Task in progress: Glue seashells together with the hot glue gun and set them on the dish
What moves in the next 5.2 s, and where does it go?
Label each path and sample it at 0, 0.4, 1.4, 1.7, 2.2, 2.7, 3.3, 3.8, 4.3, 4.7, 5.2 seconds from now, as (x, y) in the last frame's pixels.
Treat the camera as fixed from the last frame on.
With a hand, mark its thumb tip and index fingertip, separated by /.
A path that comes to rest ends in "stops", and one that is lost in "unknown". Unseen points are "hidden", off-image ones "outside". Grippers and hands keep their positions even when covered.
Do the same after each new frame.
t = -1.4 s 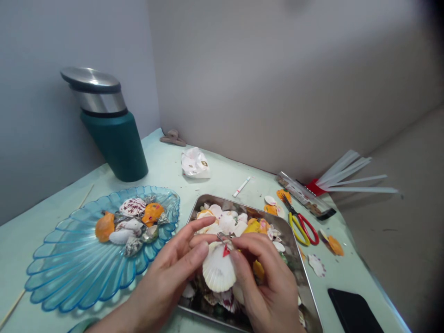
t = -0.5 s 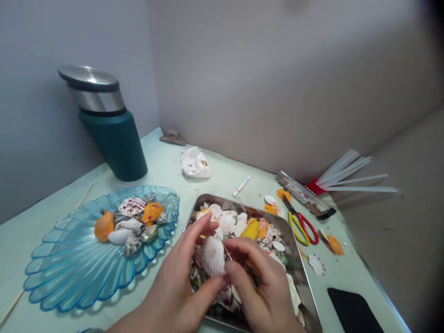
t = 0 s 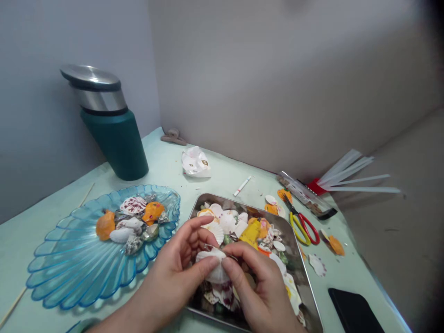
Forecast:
white scallop shell: (214, 265) (214, 271) (217, 257) (218, 252) (217, 256) (126, 224) (158, 217) (159, 211) (155, 210) stops
left hand: (216, 250)/(213, 221) (216, 248)/(213, 226) (214, 248)/(209, 225) (221, 271)/(209, 221) (227, 281)/(210, 214) (134, 234)/(105, 186) (163, 226)/(158, 186) (163, 226)/(159, 190) (161, 236)/(169, 213) (161, 253)/(163, 224) (129, 269)/(141, 242)
right hand: (226, 260)/(220, 262) (226, 264)/(220, 269) (228, 257)/(226, 264) (228, 258)/(225, 254) (223, 264)/(216, 249) (234, 262)/(226, 257) (235, 265)/(225, 270) (234, 265)/(224, 275) (237, 264)/(229, 274) (236, 257)/(228, 264) (214, 240)/(208, 242)

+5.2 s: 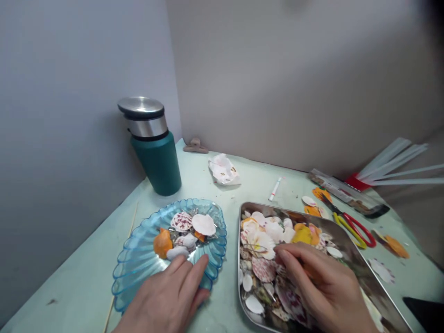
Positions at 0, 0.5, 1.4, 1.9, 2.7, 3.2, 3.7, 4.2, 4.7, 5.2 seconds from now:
white scallop shell: (204, 224) (200, 228) (189, 244) (186, 244) (192, 243) (192, 236) (198, 253) (192, 246) (191, 245) (197, 243)
left hand: (205, 290)/(205, 260) (170, 271)/(186, 245) unknown
right hand: (285, 256)/(278, 258) (199, 241)/(196, 219) (195, 268)/(189, 236) (195, 260)/(189, 244) (269, 291)/(254, 281) (373, 283)/(354, 269) (366, 287)/(349, 276) (364, 292)/(344, 278) (355, 290)/(340, 279) (356, 290)/(340, 279)

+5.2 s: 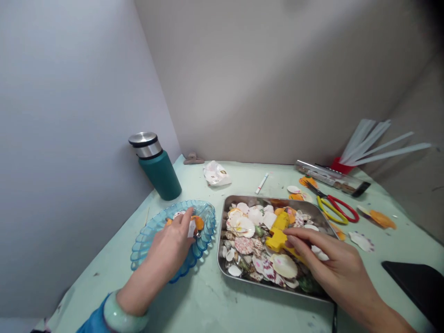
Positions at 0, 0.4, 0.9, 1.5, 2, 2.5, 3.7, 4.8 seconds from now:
white scallop shell: (189, 228) (165, 239) (168, 247) stops
yellow hot glue gun: (280, 236) (280, 236) (280, 236) (280, 236) (280, 236) (285, 239) (326, 216) (312, 216)
left hand: (190, 237)/(193, 210) (170, 239)/(165, 212) (169, 233)/(167, 214) (174, 219)/(170, 207) (170, 221)/(168, 206) (243, 245)/(254, 229) (259, 246)/(267, 220) (255, 233)/(264, 211)
right hand: (295, 240)/(287, 236) (294, 241)/(286, 236) (294, 242)/(286, 237) (295, 243)/(287, 237) (296, 242)/(288, 236) (314, 240)/(304, 236) (333, 237)/(324, 223) (304, 231)/(305, 228)

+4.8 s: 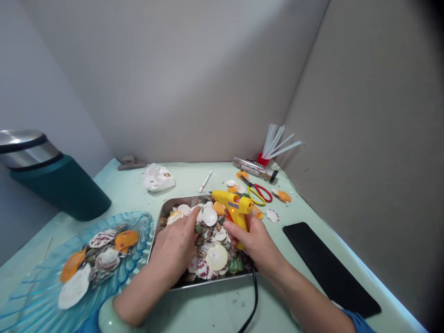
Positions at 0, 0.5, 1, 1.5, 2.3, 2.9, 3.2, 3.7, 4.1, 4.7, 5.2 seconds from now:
yellow hot glue gun: (235, 206) (236, 207) (234, 208) (230, 222) (238, 213) (240, 213) (227, 206) (218, 212) (231, 206) (225, 204) (224, 205)
left hand: (191, 234)/(200, 209) (193, 230)/(194, 207) (194, 229)/(194, 210) (189, 233)/(191, 211) (201, 238)/(214, 214) (204, 233)/(204, 206) (209, 236)/(202, 209) (201, 236)/(196, 207) (201, 227)/(197, 203) stops
right hand: (223, 222)/(227, 218) (224, 222)/(229, 220) (223, 224)/(228, 224) (229, 230)/(228, 216) (235, 222)/(235, 212) (236, 222)/(236, 214) (215, 226)/(220, 220) (204, 229)/(211, 223) (215, 216)/(217, 208) (208, 215)/(213, 211) (207, 217)/(213, 215)

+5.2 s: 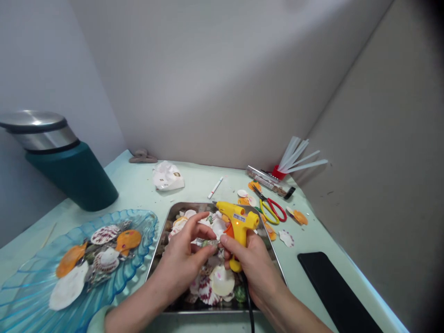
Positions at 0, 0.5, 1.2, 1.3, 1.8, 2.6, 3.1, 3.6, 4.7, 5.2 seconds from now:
yellow hot glue gun: (239, 221) (239, 221) (237, 222) (239, 223) (237, 257) (234, 261) (240, 250) stops
small green shell: (207, 244) (206, 243) (207, 237) (204, 237) (192, 226) (189, 224) (191, 226) (194, 231) stops
left hand: (213, 243)/(210, 216) (212, 243)/(210, 218) (206, 236)/(201, 212) (203, 233)/(197, 211) (191, 222)/(183, 208) (189, 221)/(181, 207) (191, 221)/(187, 208) (195, 225)/(190, 218) (196, 230)/(191, 215) (196, 227)/(190, 212)
right hand: (220, 233)/(225, 230) (220, 233)/(224, 230) (219, 234)/(223, 232) (220, 234)/(223, 234) (228, 265)/(224, 252) (228, 267)/(222, 258) (224, 264)/(228, 258) stops

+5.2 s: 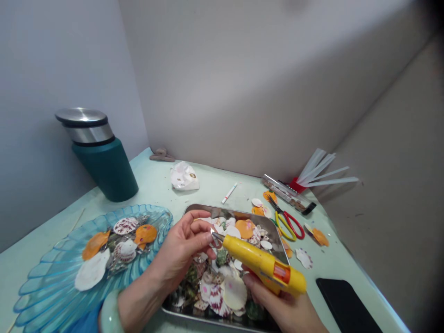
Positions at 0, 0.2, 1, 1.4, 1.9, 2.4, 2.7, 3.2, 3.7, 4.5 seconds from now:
small green shell: (214, 238) (212, 235) (209, 231) stops
left hand: (217, 233)/(210, 217) (215, 230)/(207, 214) (211, 226)/(199, 211) (210, 227)/(200, 211) (210, 229)/(202, 212) (208, 228)/(200, 213) stops
right hand: (246, 274)/(245, 271) (245, 275)/(247, 277) (245, 273)/(243, 271) (244, 274)/(245, 274) (244, 274)/(247, 278) (245, 274)/(247, 276) (244, 274)/(247, 278) (244, 274)/(248, 277) (243, 274)/(251, 284) (245, 274)/(254, 288)

